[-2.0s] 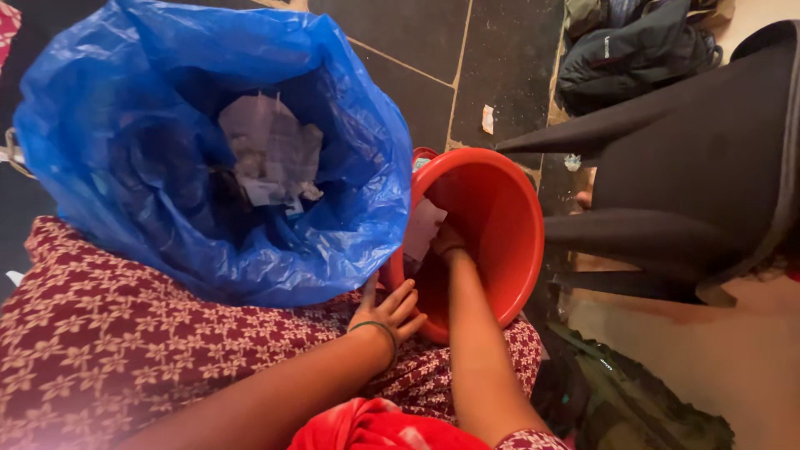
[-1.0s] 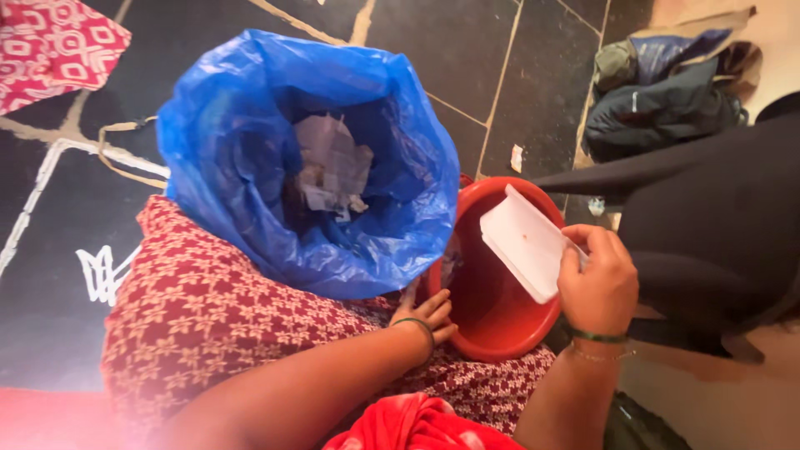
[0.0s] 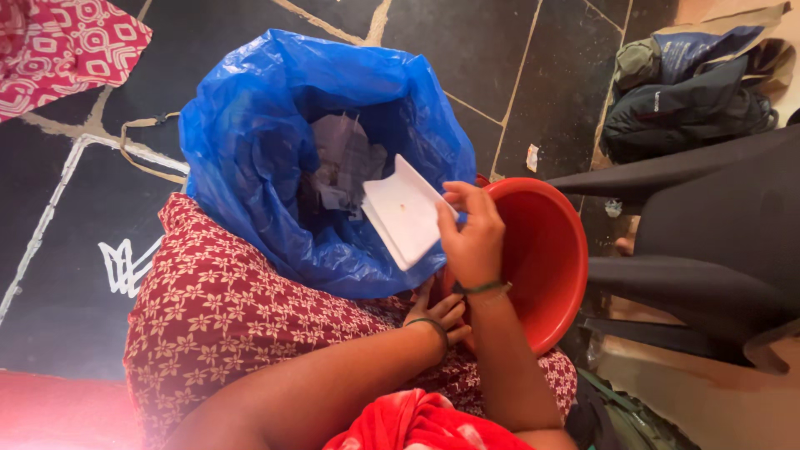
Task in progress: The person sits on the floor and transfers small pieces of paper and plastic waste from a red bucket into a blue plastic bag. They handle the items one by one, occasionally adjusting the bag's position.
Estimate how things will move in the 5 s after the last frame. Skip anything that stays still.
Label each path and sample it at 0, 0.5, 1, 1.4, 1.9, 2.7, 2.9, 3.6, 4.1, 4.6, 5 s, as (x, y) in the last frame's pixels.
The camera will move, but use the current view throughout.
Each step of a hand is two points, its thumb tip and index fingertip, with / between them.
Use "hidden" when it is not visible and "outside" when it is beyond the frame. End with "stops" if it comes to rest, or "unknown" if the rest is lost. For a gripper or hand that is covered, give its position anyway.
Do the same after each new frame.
folded white paper: (406, 212) (349, 174) stops
clear plastic wrapper: hidden (465, 251) (465, 251) (457, 251) (496, 247) (450, 164) (388, 146) (338, 138) stops
blue and white printed wrapper: hidden hidden hidden hidden hidden hidden hidden hidden (449, 259) (448, 262) (530, 247)
left hand: (450, 345)/(467, 331) (441, 353)/(469, 326) (432, 356)/(466, 327) (430, 352)/(463, 325) (436, 348)/(465, 326) (447, 341)/(465, 329) (448, 342)/(464, 330) (441, 350)/(464, 330) (429, 359)/(459, 330) stops
right hand: (444, 201)/(453, 184) (510, 221)/(512, 213) (443, 273)/(443, 258) (458, 263)/(458, 258) (524, 266)/(525, 260) (503, 209)/(507, 194) (426, 199)/(425, 186) (477, 250)/(476, 245) (436, 265)/(433, 259) (454, 264)/(454, 261) (568, 257)/(566, 255)

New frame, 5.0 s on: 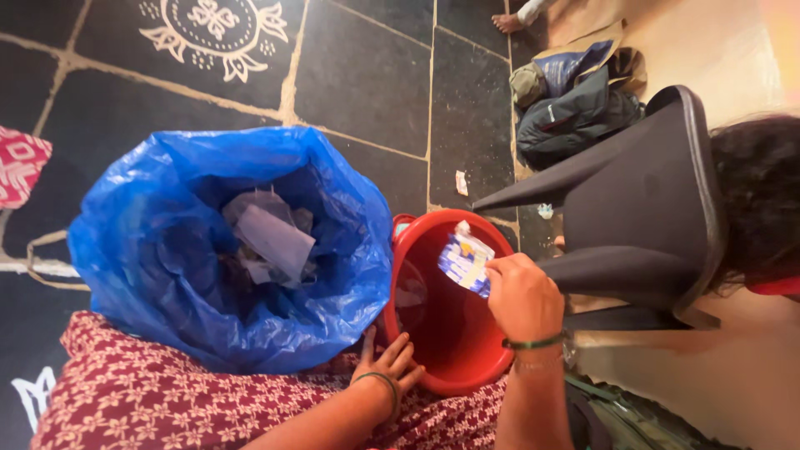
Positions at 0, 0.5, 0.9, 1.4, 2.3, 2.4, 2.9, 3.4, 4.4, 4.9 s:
blue and white printed wrapper: (466, 262) (342, 265) (231, 268) (231, 268) (231, 268) (231, 268) (231, 268) (231, 268) hidden hidden
white paper slip: hidden hidden hidden hidden (413, 268) (422, 265) (467, 207) (253, 215) (278, 232) (278, 232)
torn white paper with print: hidden hidden hidden hidden hidden hidden hidden hidden (369, 290) (433, 216)
left hand: (398, 400)/(422, 368) (394, 407)/(420, 370) (388, 407)/(418, 364) (382, 409)/(415, 364) (382, 404)/(414, 364) (377, 405)/(411, 365) (373, 405)/(410, 365) (384, 399)/(406, 362) (374, 385)/(403, 352) (381, 395)/(407, 353)
right hand: (485, 270)/(485, 268) (417, 273)/(420, 266) (401, 286)/(398, 275) (376, 295)/(376, 287) (435, 303)/(425, 289) (443, 308)/(438, 289) (508, 301)/(504, 259) (354, 283)/(332, 248) (384, 289)/(380, 284) (452, 242)/(452, 237)

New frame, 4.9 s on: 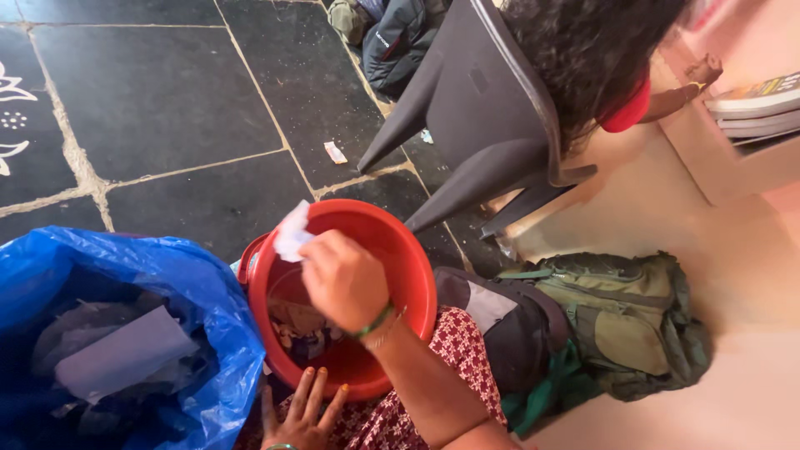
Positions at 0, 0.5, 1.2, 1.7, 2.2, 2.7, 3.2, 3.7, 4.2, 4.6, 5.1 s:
torn white paper with print: (294, 233) (108, 422) (174, 383) stops
dark blue and white packet: hidden hidden hidden (338, 288) (347, 265) (118, 398) stops
left hand: (348, 431)/(347, 381) outside/(347, 396) (346, 447)/(363, 384) (344, 448)/(364, 378) (350, 435)/(368, 376) (376, 404)/(385, 364) (351, 441)/(370, 377) outside/(364, 382) outside/(368, 386) outside/(370, 385) outside/(370, 382)
right hand: (307, 264)/(303, 259) (196, 367)/(176, 363) (335, 333)/(332, 328) (341, 299)/(341, 291) (367, 268)/(361, 263) (275, 299)/(270, 281) (343, 301)/(343, 296) (334, 309)/(333, 303) (347, 318)/(344, 314) (341, 322)/(338, 317) (357, 292)/(348, 283)

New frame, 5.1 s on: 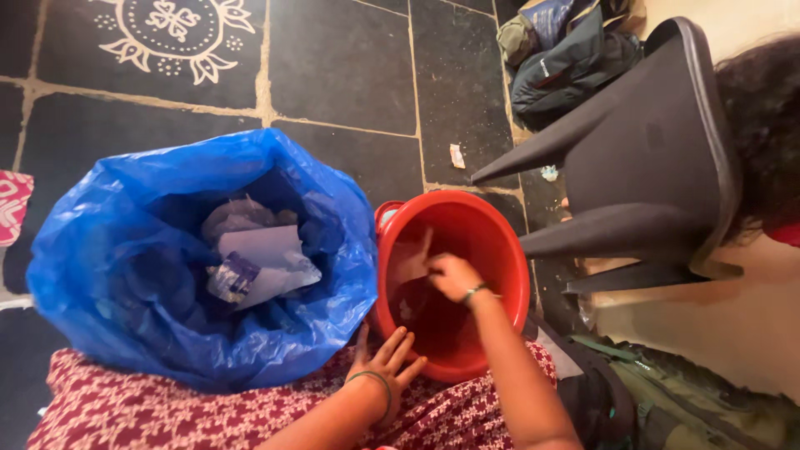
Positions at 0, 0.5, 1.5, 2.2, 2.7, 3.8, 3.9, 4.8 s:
tan paper scrap: (412, 260) (345, 250) (289, 255) stops
small blue and white scrap: hidden hidden hidden hidden (395, 273) (421, 223) (383, 218) (272, 277)
left hand: (384, 412)/(423, 358) (416, 385)/(434, 356) (401, 382)/(417, 344) (391, 386)/(413, 354) (406, 363)/(411, 347) (415, 409)/(430, 366) (404, 375)/(416, 337) (385, 373)/(387, 355)
right hand: (434, 276)/(428, 264) (365, 297)/(345, 271) (406, 307)/(402, 304) (385, 287)/(386, 285) (387, 273)/(395, 269) (418, 228)/(417, 219) (414, 232)/(411, 212) (382, 288)/(383, 287)

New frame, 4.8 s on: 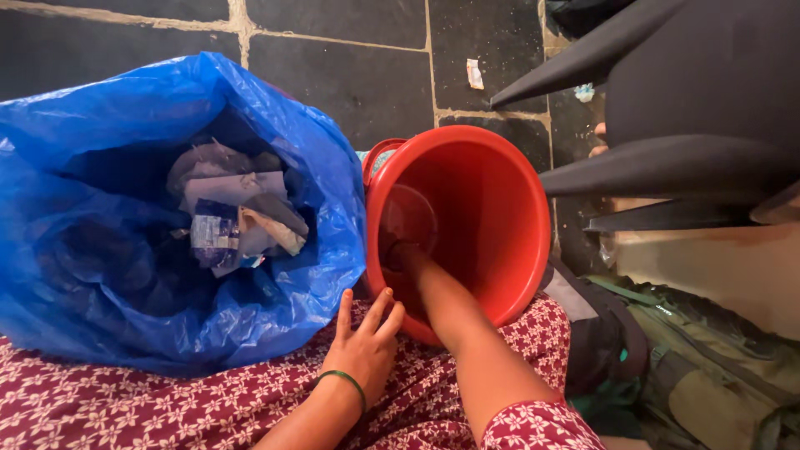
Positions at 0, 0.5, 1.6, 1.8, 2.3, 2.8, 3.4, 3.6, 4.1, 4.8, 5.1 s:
small crumpled white scrap: hidden (390, 242) (267, 240) stops
yellow wrapper: hidden hidden hidden hidden (386, 227) (459, 183) (189, 249) stops
tiny blue scrap: hidden hidden hidden hidden hidden hidden hidden hidden hidden (404, 221) (418, 201)
left hand: (385, 360)/(386, 337) (385, 364)/(384, 343) (388, 367)/(390, 343) (383, 365)/(385, 338) (380, 364)/(381, 341) (385, 359)/(384, 338) (382, 359)/(383, 336) (384, 363)/(384, 337) (379, 364)/(383, 340) (389, 350)/(391, 327) (408, 341)/(408, 318)
right hand: (385, 247)/(386, 246) (380, 240)/(383, 240) (436, 184)/(431, 176) (403, 222)/(402, 217) (394, 247)/(395, 245) (455, 210)/(450, 201) (442, 191)/(436, 186) (438, 224)/(436, 222) (432, 236)/(427, 233) (428, 229)/(408, 222) (435, 219)/(412, 204)

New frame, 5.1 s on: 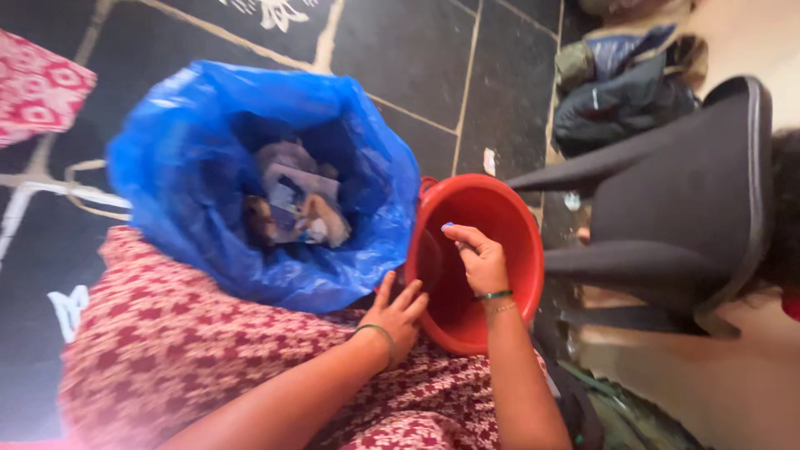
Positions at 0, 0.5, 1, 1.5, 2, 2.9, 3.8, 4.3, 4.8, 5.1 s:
blue plastic bag: (265, 185) (265, 185) (265, 185) (265, 185) (310, 188) (312, 188) (340, 215) (399, 199) (511, 213) (456, 251)
left hand: (411, 339)/(413, 324) (415, 339)/(417, 328) (400, 305)/(388, 269) (243, 234)/(195, 223) (280, 248)/(233, 198) (282, 194)/(275, 182) (325, 212)/(340, 214) (180, 152)/(137, 100) (340, 270)/(345, 207) (384, 291)/(378, 240)
right hand: (457, 244)/(443, 229) (433, 260)/(437, 233) (431, 333)/(445, 324) (429, 319)/(447, 299) (430, 323)/(457, 287) (432, 308)/(451, 282) (397, 314)/(424, 249) (486, 215)/(500, 189) (679, 269)/(690, 246) (553, 279)/(560, 269)

